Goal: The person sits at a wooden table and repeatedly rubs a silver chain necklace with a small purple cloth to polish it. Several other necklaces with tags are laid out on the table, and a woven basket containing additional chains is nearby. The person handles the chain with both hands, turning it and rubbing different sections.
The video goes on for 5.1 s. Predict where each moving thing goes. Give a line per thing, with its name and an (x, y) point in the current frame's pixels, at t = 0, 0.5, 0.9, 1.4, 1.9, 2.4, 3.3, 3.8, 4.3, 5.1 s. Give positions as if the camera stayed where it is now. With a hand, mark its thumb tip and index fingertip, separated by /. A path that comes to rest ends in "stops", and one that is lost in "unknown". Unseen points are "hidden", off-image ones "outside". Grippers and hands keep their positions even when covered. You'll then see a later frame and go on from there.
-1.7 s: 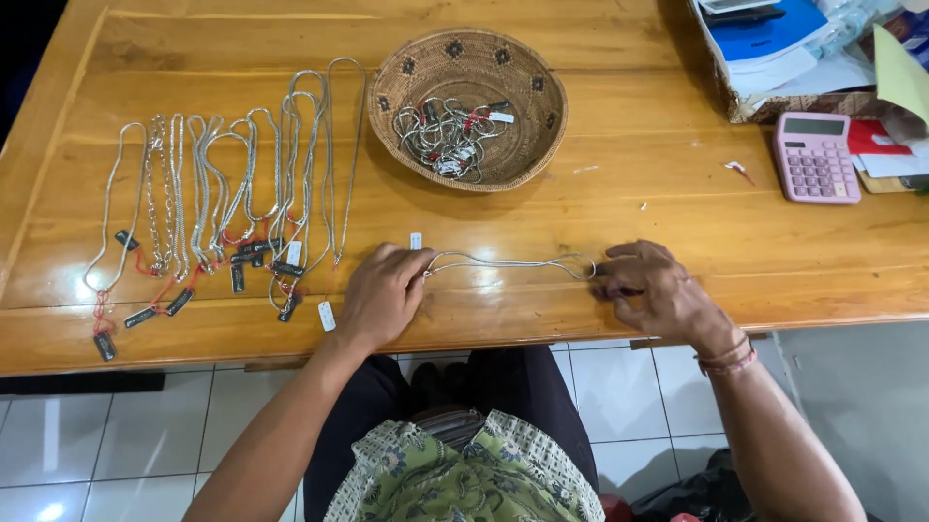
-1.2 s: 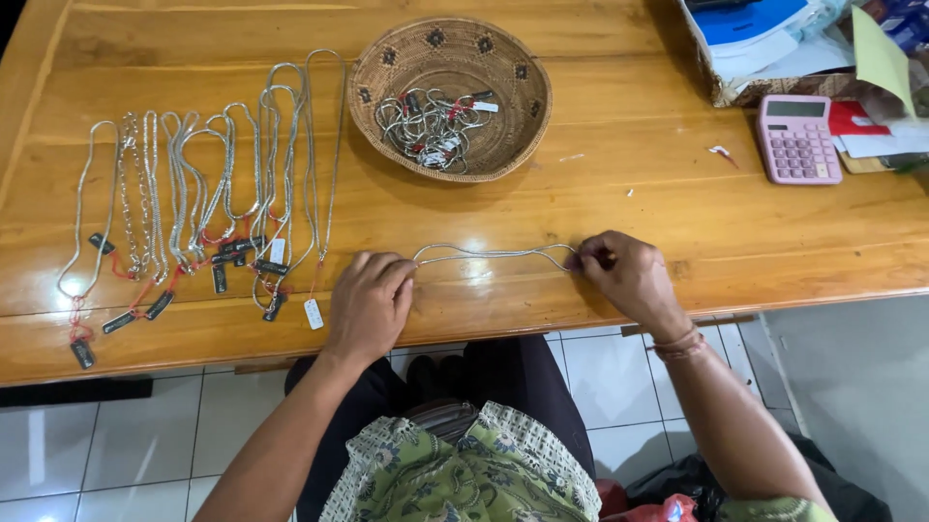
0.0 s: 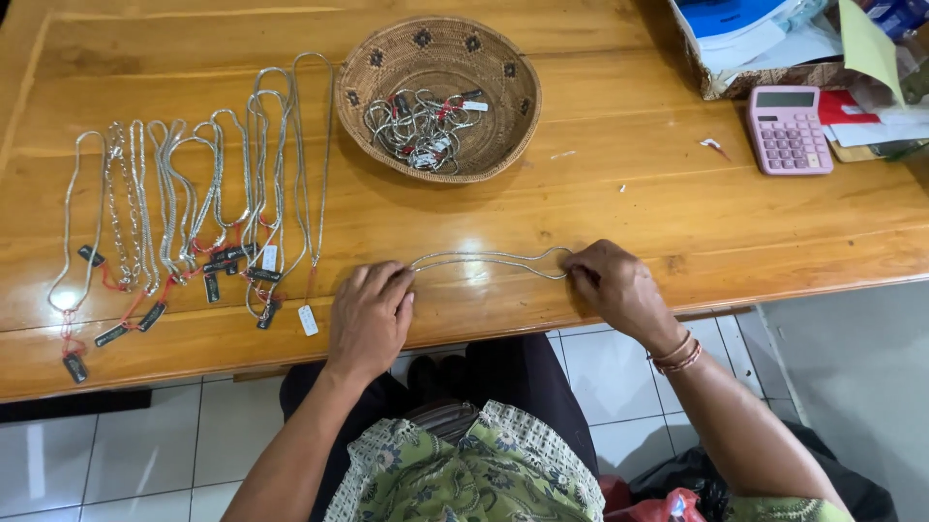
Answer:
silver chain necklace with white tag: (486, 258) (497, 258) (497, 259) (496, 260) (511, 256) (491, 258) (498, 259) (447, 267) (525, 256) (513, 255)
small purple polishing cloth: (572, 268) (614, 252) (627, 250) (620, 246) (424, 262) (409, 275) (418, 263) (456, 249) (440, 251) (420, 254)
left hand: (411, 291)/(414, 274) (412, 299)/(415, 279) (412, 300)/(415, 280) (409, 300)/(413, 281) (409, 302)/(402, 284) (402, 300)/(400, 283) (394, 309)/(397, 287) (422, 314)/(418, 284) stops
right hand: (571, 272)/(564, 265) (627, 250)/(615, 240) (639, 258)/(645, 244) (622, 255)/(620, 246) (426, 267)/(419, 260) (409, 280)/(406, 273) (422, 268)/(414, 264) (459, 253)/(458, 246) (450, 255)/(445, 249) (424, 255)/(420, 250)

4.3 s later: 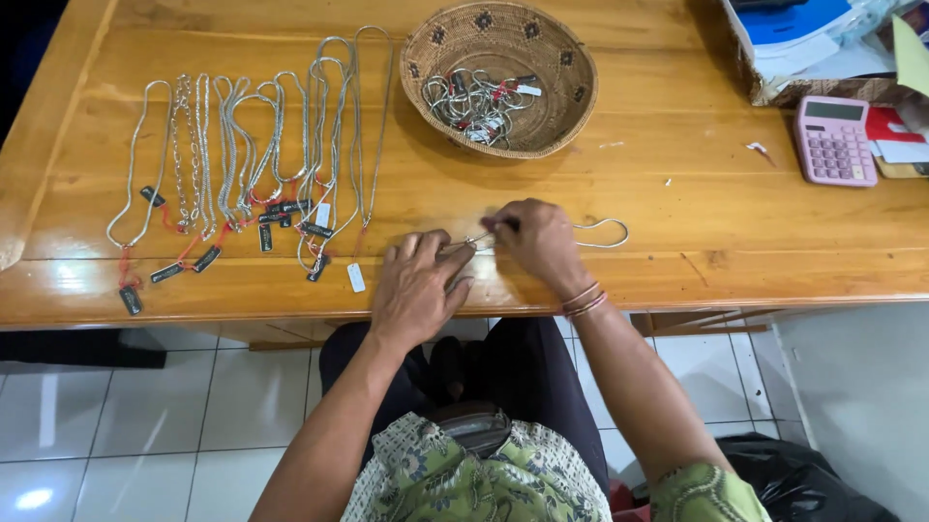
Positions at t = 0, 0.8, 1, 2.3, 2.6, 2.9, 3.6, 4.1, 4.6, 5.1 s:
silver chain necklace with white tag: (578, 233) (567, 231) (565, 229) (569, 232) (566, 226) (574, 232) (510, 235) (579, 232) (583, 232) (515, 231)
small purple polishing cloth: (491, 223) (473, 224) (467, 223) (472, 240) (471, 242) (478, 233) (514, 199) (486, 232) (496, 226) (531, 229)
right hand: (500, 228)/(496, 223) (477, 225)/(473, 219) (474, 229)/(470, 224) (474, 239)/(477, 235) (477, 243)/(481, 234) (484, 229)/(486, 223) (514, 204)/(510, 199) (487, 235)/(481, 227) (502, 231)/(491, 225) (537, 234)/(533, 229)

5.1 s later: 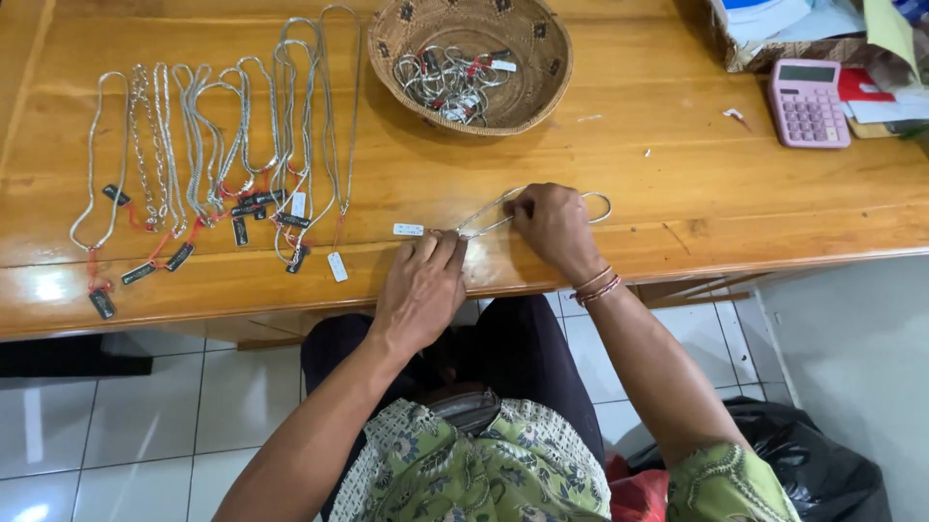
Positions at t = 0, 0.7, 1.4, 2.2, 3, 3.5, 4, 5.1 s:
silver chain necklace with white tag: (496, 212) (521, 195) (478, 229) (479, 230) (500, 222) (505, 219) (485, 229) (506, 222)
small purple polishing cloth: (512, 209) (492, 230) (489, 216) (493, 217) (546, 202) (541, 201) (498, 223) (532, 213)
left hand: (459, 273)/(464, 240) (461, 279)/(458, 245) (453, 246)/(442, 245) (449, 243)/(442, 245) (449, 244)/(440, 246) (456, 243)/(447, 244) (454, 244)/(445, 246) (454, 248)/(445, 253)
right hand: (518, 214)/(515, 209) (496, 234)/(489, 233) (491, 218)/(487, 210) (494, 216)/(488, 213) (546, 206)/(543, 201) (542, 204)/(534, 198) (502, 228)/(490, 223) (534, 220)/(524, 214)

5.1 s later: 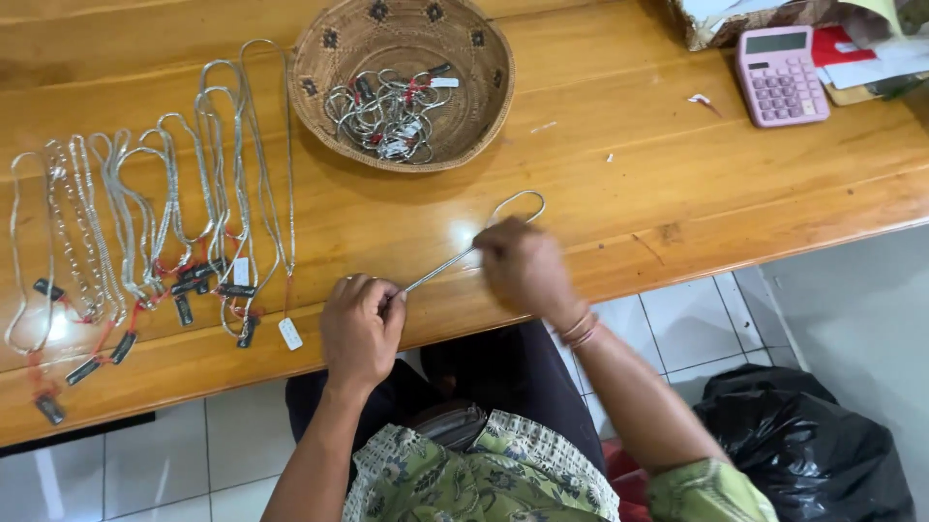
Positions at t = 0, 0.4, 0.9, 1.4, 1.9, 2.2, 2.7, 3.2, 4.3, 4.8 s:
silver chain necklace with white tag: (456, 258) (440, 270) (473, 245) (496, 217) (461, 233) (458, 239) (462, 247) (466, 253) (459, 232) (470, 248)
small purple polishing cloth: (483, 244) (450, 264) (553, 205) (504, 230) (488, 250) (498, 253) (495, 263) (521, 229) (494, 264) (493, 269)
left hand: (403, 295)/(393, 303) (404, 294)/(396, 303) (396, 280)/(395, 277) (509, 265)/(499, 240) (492, 284)/(492, 265) (487, 295)/(486, 280) (468, 318)/(463, 305) (448, 320)/(449, 310) (529, 310)/(486, 266) (518, 327)/(483, 284)
right hand: (487, 250)/(475, 246) (455, 266)/(450, 264) (559, 212)/(558, 206) (509, 229)/(504, 224) (492, 255)/(490, 255) (501, 253)/(498, 254) (499, 269)/(497, 265) (524, 233)/(519, 227) (500, 273)/(498, 266) (494, 271)/(493, 272)

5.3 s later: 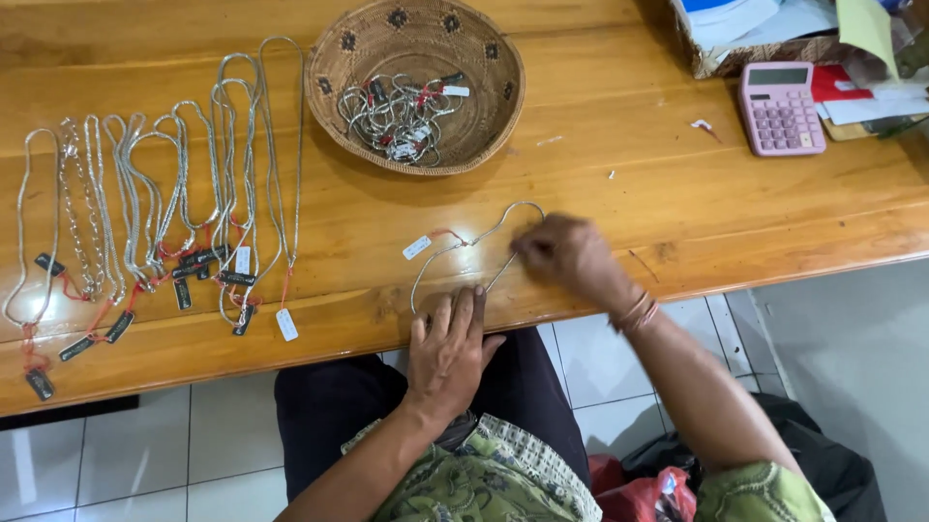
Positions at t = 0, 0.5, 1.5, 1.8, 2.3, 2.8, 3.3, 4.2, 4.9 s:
silver chain necklace with white tag: (470, 246) (481, 249) (501, 266) (487, 293) (492, 295) (471, 364) (445, 361) (436, 332) (450, 339)
small purple polishing cloth: (518, 245) (542, 227) (570, 224) (501, 280) (488, 305) (473, 335) (446, 328) (462, 330) (463, 335)
left hand: (506, 335)/(479, 290) (506, 336)/(480, 291) (485, 244)/(483, 242) (482, 270)/(491, 269) (484, 316)/(489, 311) (472, 364)/(477, 359) (448, 357)/(455, 358) (459, 371)/(465, 373) (463, 384)/(466, 380)
right hand: (519, 249)/(517, 250) (544, 228)/(542, 223) (570, 225)/(574, 224) (506, 277)/(501, 279) (493, 297)/(479, 298) (480, 309)/(468, 352) (451, 317)/(443, 353) (465, 324)/(462, 355) (465, 333)/(470, 367)

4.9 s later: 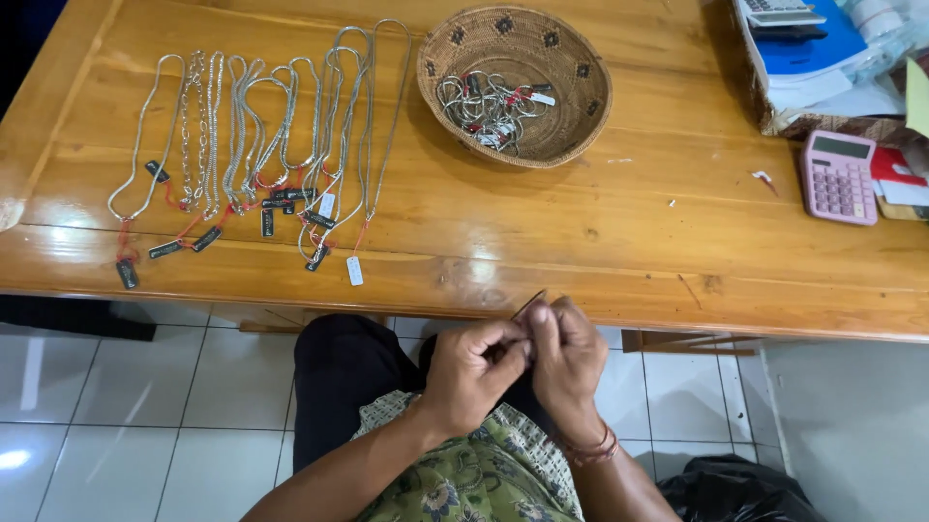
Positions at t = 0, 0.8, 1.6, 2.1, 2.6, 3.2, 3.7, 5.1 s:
silver chain necklace with white tag: (524, 307) (542, 306) (538, 338) (534, 322) (531, 307) (514, 292) (509, 267) (510, 315)
small purple polishing cloth: (534, 307) (533, 318) (553, 313) (570, 317) (549, 310) (538, 302) (539, 273) (529, 290)
left hand: (531, 348)/(534, 345) (530, 343)/(532, 352) (538, 344)/(540, 346) (551, 334)/(545, 348) (539, 342)/(542, 345) (525, 317)/(527, 323) (528, 296)/(531, 301) (513, 318)/(527, 313)
right hand: (538, 305)/(535, 338) (531, 318)/(526, 330) (542, 319)/(536, 328) (557, 318)/(545, 322) (544, 314)/(534, 322) (527, 304)/(523, 310) (537, 273)/(519, 289) (518, 293)/(515, 293)

